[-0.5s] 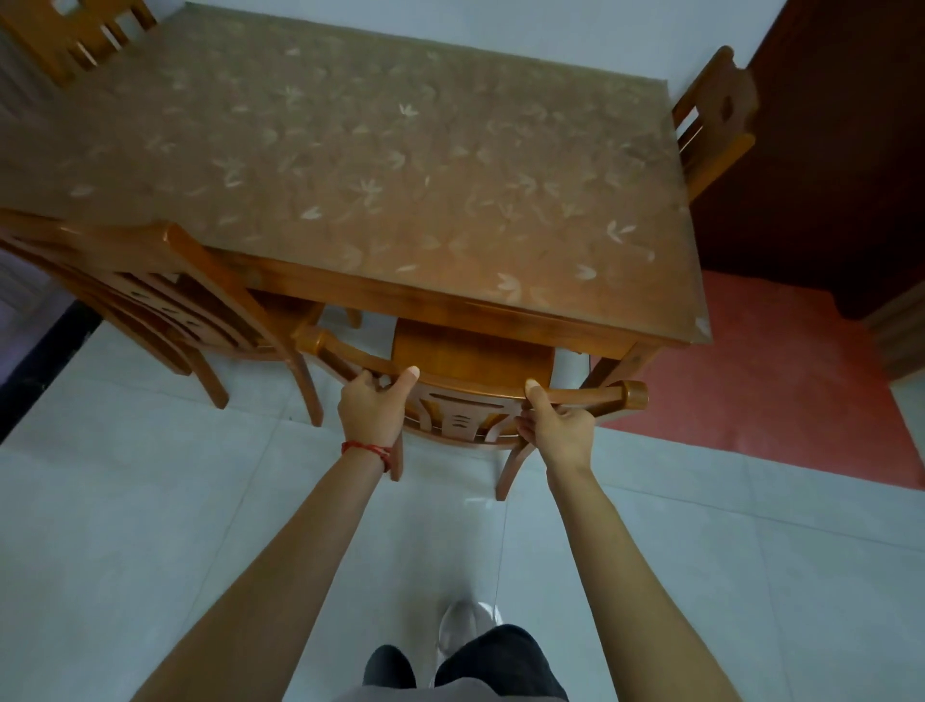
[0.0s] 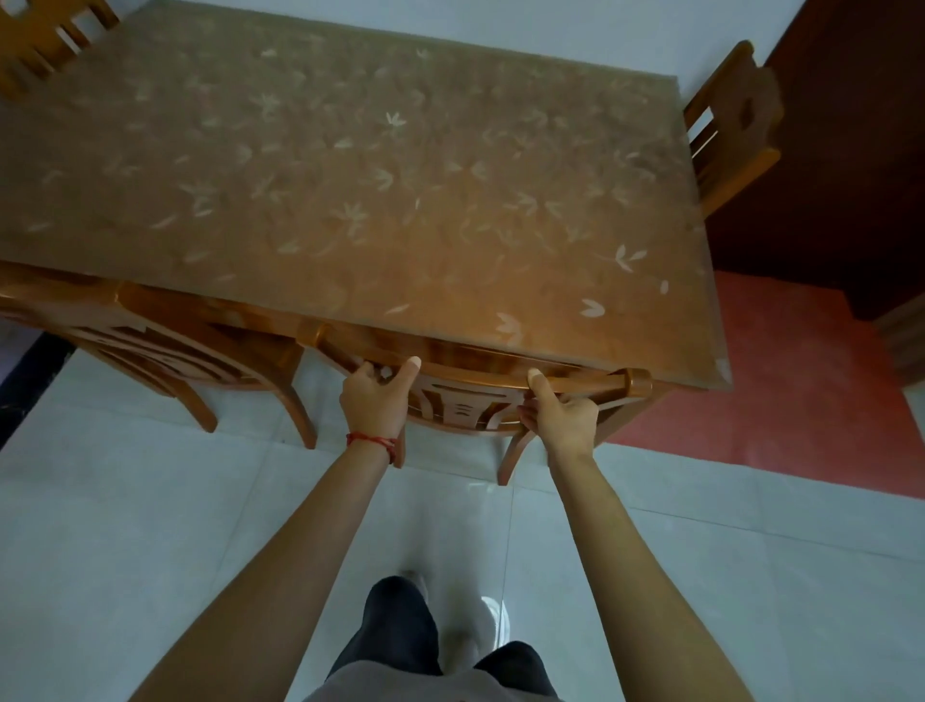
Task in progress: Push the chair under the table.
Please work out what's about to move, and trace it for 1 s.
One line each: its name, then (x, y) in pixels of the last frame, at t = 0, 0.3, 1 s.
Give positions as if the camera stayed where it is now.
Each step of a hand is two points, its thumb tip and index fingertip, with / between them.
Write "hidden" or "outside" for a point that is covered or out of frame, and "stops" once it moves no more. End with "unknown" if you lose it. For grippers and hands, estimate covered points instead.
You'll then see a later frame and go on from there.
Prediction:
right hand: (529, 371)/(524, 387) (524, 372)/(516, 394) (511, 371)/(503, 400)

